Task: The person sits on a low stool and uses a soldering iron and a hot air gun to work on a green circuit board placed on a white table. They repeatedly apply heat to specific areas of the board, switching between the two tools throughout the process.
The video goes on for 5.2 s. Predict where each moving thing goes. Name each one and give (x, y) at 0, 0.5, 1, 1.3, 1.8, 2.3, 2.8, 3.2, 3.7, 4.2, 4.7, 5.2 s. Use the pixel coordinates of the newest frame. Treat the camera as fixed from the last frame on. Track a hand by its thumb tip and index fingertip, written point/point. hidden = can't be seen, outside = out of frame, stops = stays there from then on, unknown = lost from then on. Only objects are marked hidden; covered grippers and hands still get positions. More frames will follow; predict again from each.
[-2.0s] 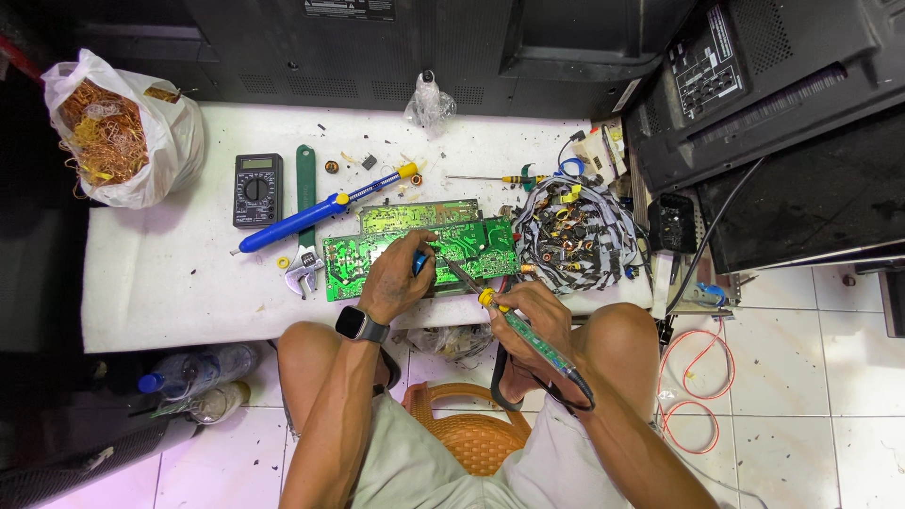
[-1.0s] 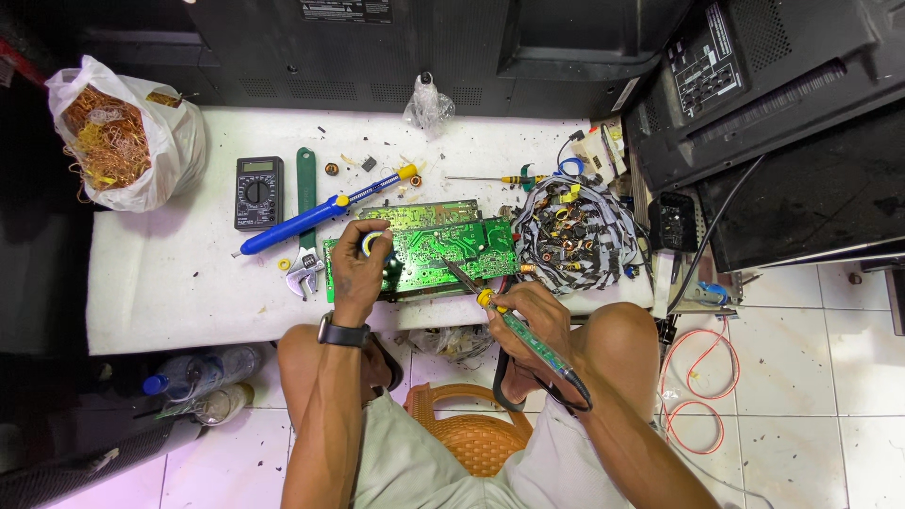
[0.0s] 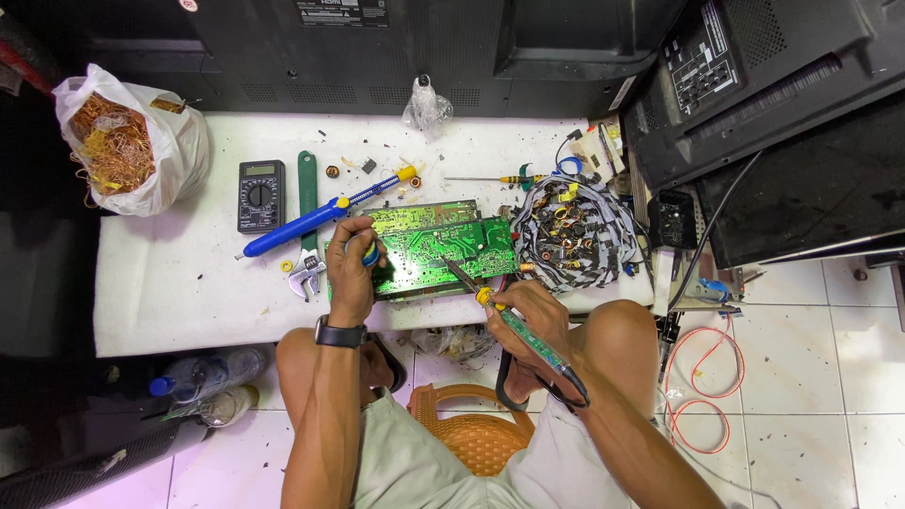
soldering iron with clear handle and yellow collar: (515, 322) (522, 322) (507, 328) (508, 330) (511, 335) stops
small blue spool of solder wire: (369, 254) (375, 257) (450, 309) (444, 312) (429, 323) (400, 290) stops
left hand: (369, 232)/(373, 223) (394, 248)/(388, 230) (474, 304)/(467, 300) (471, 306)/(462, 301) (460, 322)/(453, 316) (419, 283)/(409, 285) stops
right hand: (488, 310)/(491, 301) (497, 308)/(499, 299) (487, 312)/(475, 305) (486, 312)/(476, 306) (486, 312)/(482, 311) (486, 325)/(482, 315) (485, 328)/(486, 322) (485, 327)/(484, 323) (484, 326)/(485, 322) stops

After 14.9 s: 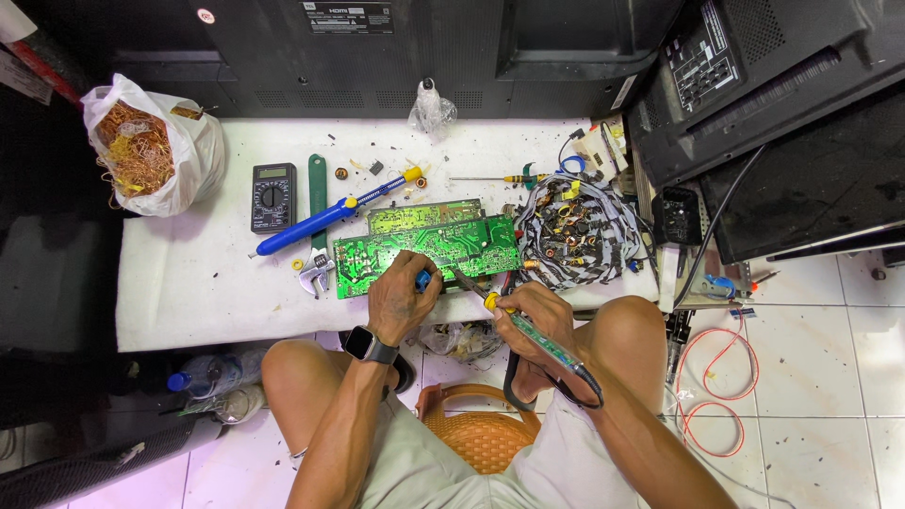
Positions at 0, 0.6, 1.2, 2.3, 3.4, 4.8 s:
soldering iron with clear handle and yellow collar: (526, 327) (527, 325) (524, 329) (526, 329) (542, 318) (609, 305)
small blue spool of solder wire: (423, 280) (424, 279) (424, 277) (416, 276) (375, 259) (473, 193)
left hand: (438, 275)/(432, 277) (439, 275)/(433, 278) (438, 273)/(432, 275) (430, 270)/(425, 273) (393, 252)/(376, 235) (344, 327)/(319, 352)
right hand: (497, 310)/(499, 307) (498, 310)/(501, 308) (495, 314)/(500, 313) (496, 313)/(500, 311) (516, 299)/(517, 293) (587, 297)/(593, 275)

